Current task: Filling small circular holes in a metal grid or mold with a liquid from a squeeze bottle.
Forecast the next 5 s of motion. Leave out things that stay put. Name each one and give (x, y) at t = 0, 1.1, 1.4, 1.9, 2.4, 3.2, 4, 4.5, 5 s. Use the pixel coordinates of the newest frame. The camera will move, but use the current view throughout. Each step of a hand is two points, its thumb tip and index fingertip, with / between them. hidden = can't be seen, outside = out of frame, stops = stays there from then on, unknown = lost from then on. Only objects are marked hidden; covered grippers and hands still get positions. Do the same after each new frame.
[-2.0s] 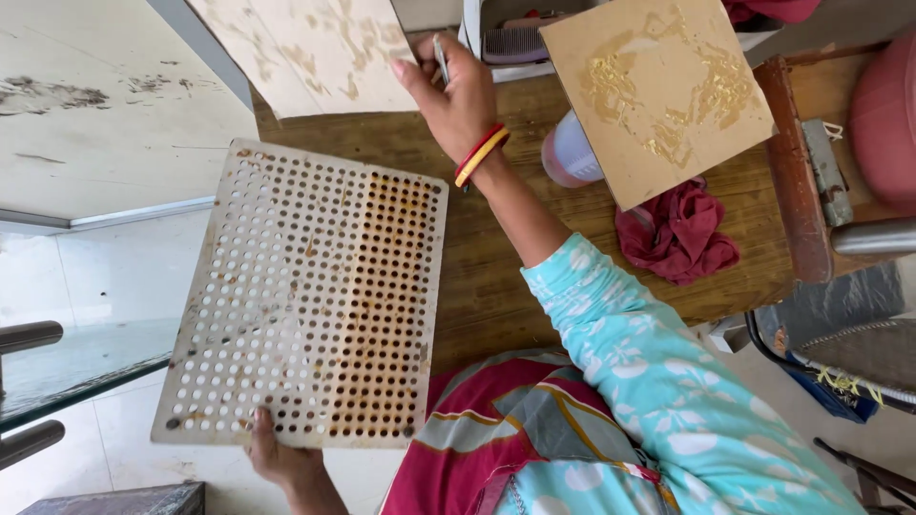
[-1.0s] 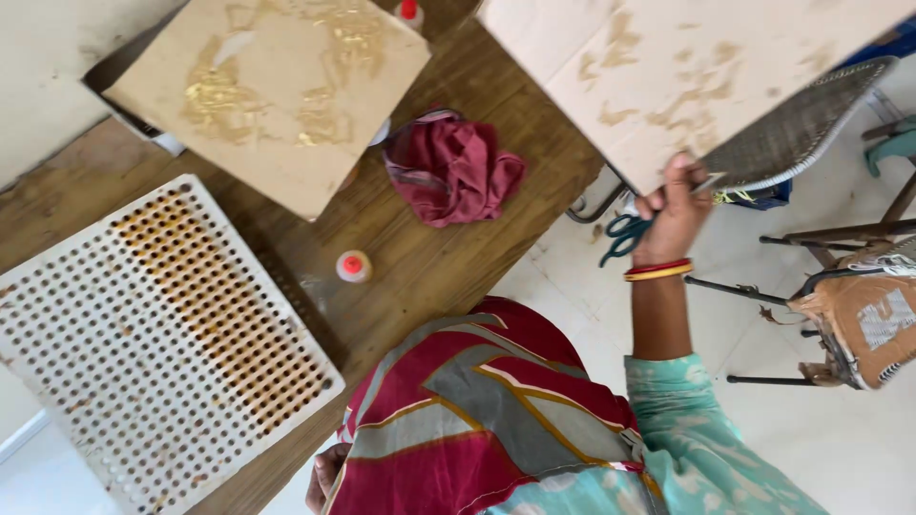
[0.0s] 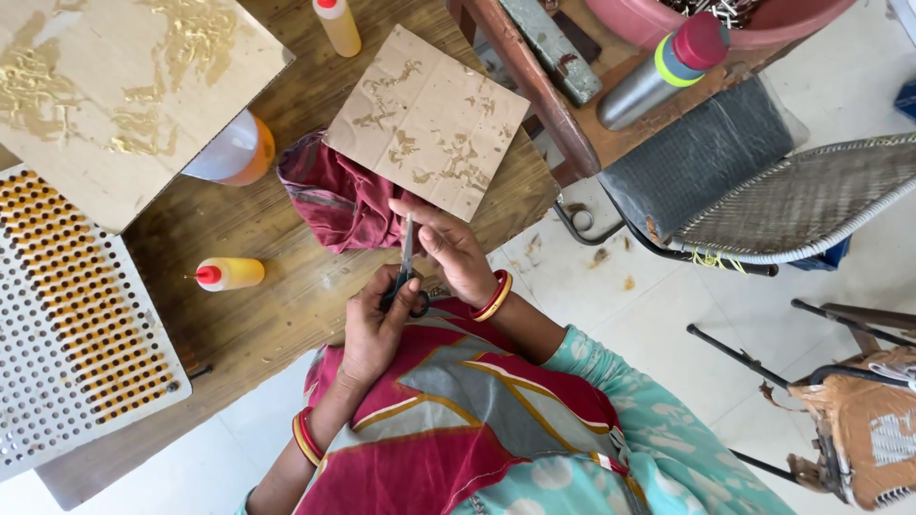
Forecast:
white perforated grid tray: (36, 332) (36, 332) (36, 332) (36, 332) (36, 332) (36, 332) (36, 332) (67, 345) (97, 327)
green-handled scissors: (405, 272) (391, 297) (385, 274) (353, 298) (318, 313) hidden (370, 291) stops
red-capped squeeze bottle of yellow liquid: (232, 273) (232, 273) (232, 273) (232, 273) (232, 273) (232, 273) (103, 414) (7, 381) outside
left hand: (419, 288)/(419, 285) (382, 309)/(411, 307) (382, 298)/(388, 284) (312, 340)/(310, 324) (261, 320)/(274, 312) (222, 389)/(247, 380) (51, 437)/(94, 404) outside outside
right hand: (430, 230)/(400, 209) (460, 218)/(447, 194) (389, 316)/(370, 269) (363, 311)/(342, 293) (309, 325)/(303, 316) (258, 323)/(236, 284) (39, 493)/(9, 426) (181, 383)/(193, 311) (217, 355)/(221, 295)

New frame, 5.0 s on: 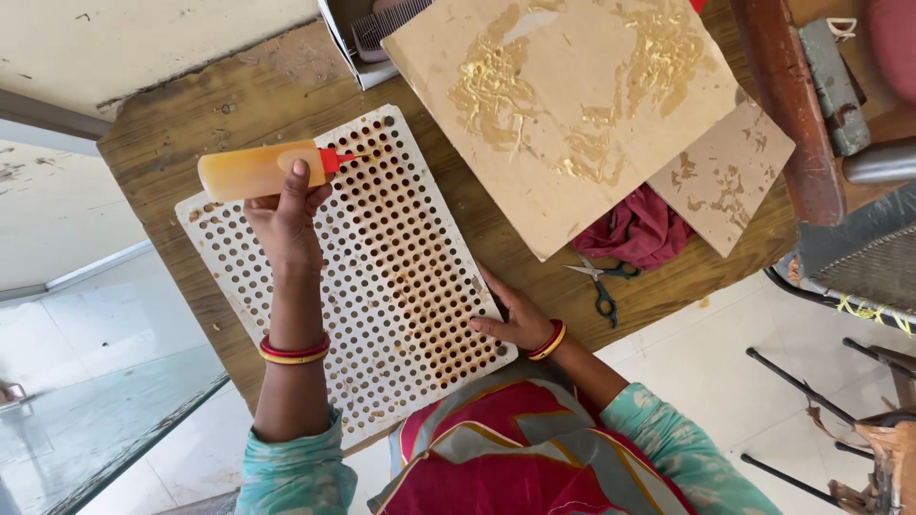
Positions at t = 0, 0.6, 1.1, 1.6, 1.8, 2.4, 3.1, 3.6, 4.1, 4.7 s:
white perforated grid tray: (348, 272) (350, 255) (350, 252) (352, 252) (352, 253) stops
red-capped squeeze bottle of yellow liquid: (266, 170) (276, 146) (276, 145) (262, 158) (264, 159) (269, 156) (259, 167) (249, 178) (252, 176) (244, 188)
left hand: (296, 165)/(290, 154) (316, 120)/(305, 122) (318, 117)/(306, 122) (297, 130)/(289, 134) (297, 130)/(286, 132) (303, 128)/(290, 130) (287, 139)/(284, 141) (274, 150)/(273, 155) (278, 148)/(273, 155) (263, 162)/(261, 165)

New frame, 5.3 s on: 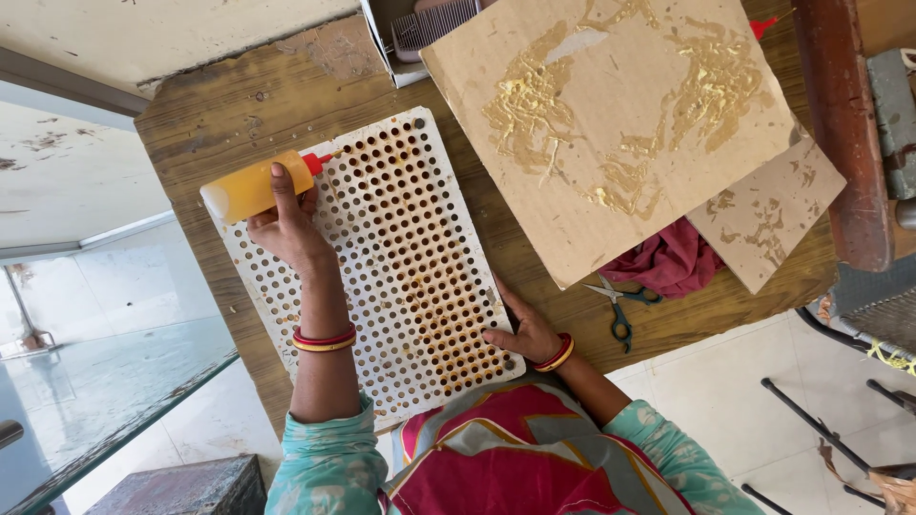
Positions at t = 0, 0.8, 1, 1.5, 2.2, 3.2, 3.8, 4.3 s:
red-capped squeeze bottle of yellow liquid: (261, 185) (265, 192) (265, 190) (276, 182) (277, 182) (328, 158) (330, 156) (315, 166)
left hand: (273, 170)/(279, 171) (277, 178)/(279, 177) (277, 178)/(279, 176) (288, 169)/(291, 169) (293, 169)/(295, 171) (351, 143)/(338, 138) (354, 142)/(341, 139) (331, 151)/(325, 145)

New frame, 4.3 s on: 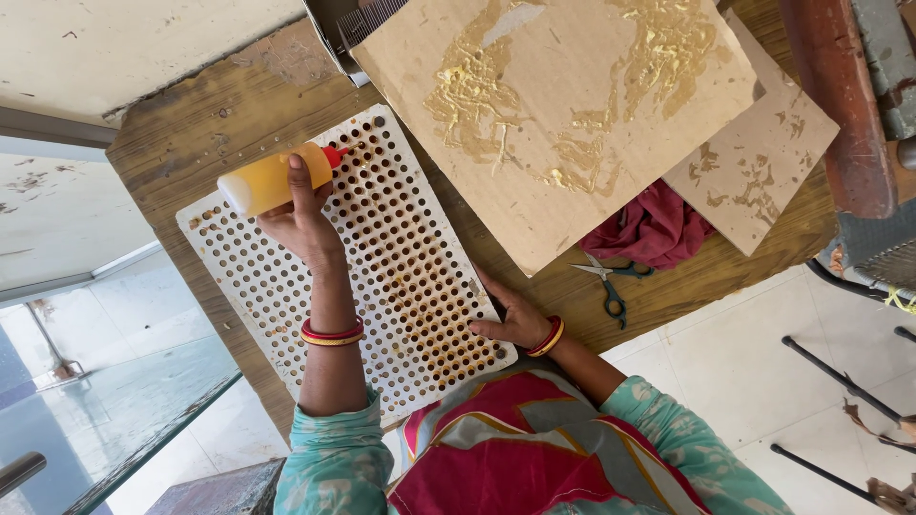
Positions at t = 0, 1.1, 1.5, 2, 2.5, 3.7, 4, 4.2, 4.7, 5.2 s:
red-capped squeeze bottle of yellow liquid: (279, 179) (270, 189) (271, 187) (265, 194) (265, 199) (287, 189) (287, 188) (286, 188) (278, 195) (277, 197)
left hand: (291, 162)/(289, 156) (275, 174)/(282, 171) (280, 172)/(286, 169) (269, 181)/(277, 178) (272, 186)/(279, 180) (297, 173)/(300, 169) (294, 176)/(300, 171) (294, 178)/(299, 171) (283, 184)/(292, 179) (281, 186)/(293, 180)

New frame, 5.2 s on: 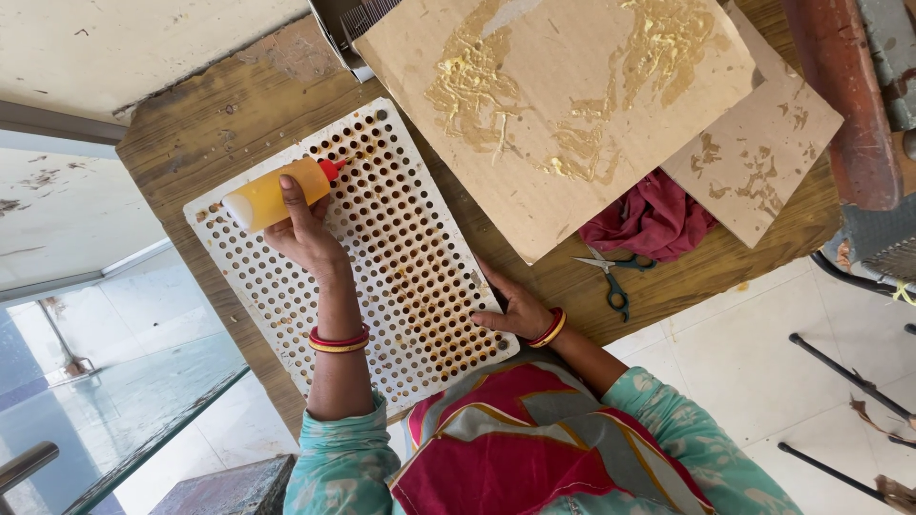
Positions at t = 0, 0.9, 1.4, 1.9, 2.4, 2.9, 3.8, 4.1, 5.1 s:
red-capped squeeze bottle of yellow liquid: (279, 193) (275, 199) (264, 211) (266, 209) (259, 220) (258, 228) (265, 225) (270, 223) (280, 213)
left hand: (283, 181)/(295, 176) (277, 189)/(289, 183) (262, 203)/(277, 194) (267, 201)/(281, 193) (253, 215)/(269, 203) (257, 219)/(272, 209) (265, 219)/(284, 208) (267, 217)/(285, 207) (277, 207)/(291, 197)

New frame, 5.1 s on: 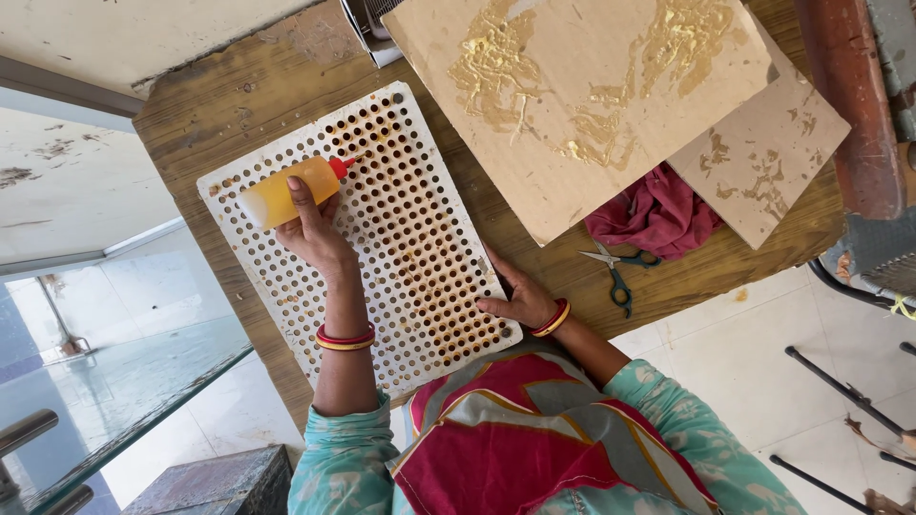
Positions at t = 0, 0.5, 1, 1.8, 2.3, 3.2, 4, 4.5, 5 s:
red-capped squeeze bottle of yellow liquid: (292, 190) (299, 181) (301, 182) (311, 173) (324, 165) (324, 174) (319, 182) (315, 183) (308, 190)
left hand: (290, 184)/(304, 176) (298, 175)/(314, 168) (303, 174)/(318, 168) (313, 168)/(329, 160) (329, 159)/(342, 154) (330, 168)/(340, 161) (322, 175)/(338, 169) (316, 178)/(335, 171) (313, 183)/(327, 176)
right hand: (481, 305)/(480, 243) (480, 305)/(480, 243) (480, 306)/(479, 243) (479, 305)/(479, 241) (479, 305)/(479, 241) (478, 304)/(477, 241) (523, 237)/(528, 222) (525, 226)/(531, 208) (525, 224)/(529, 208)

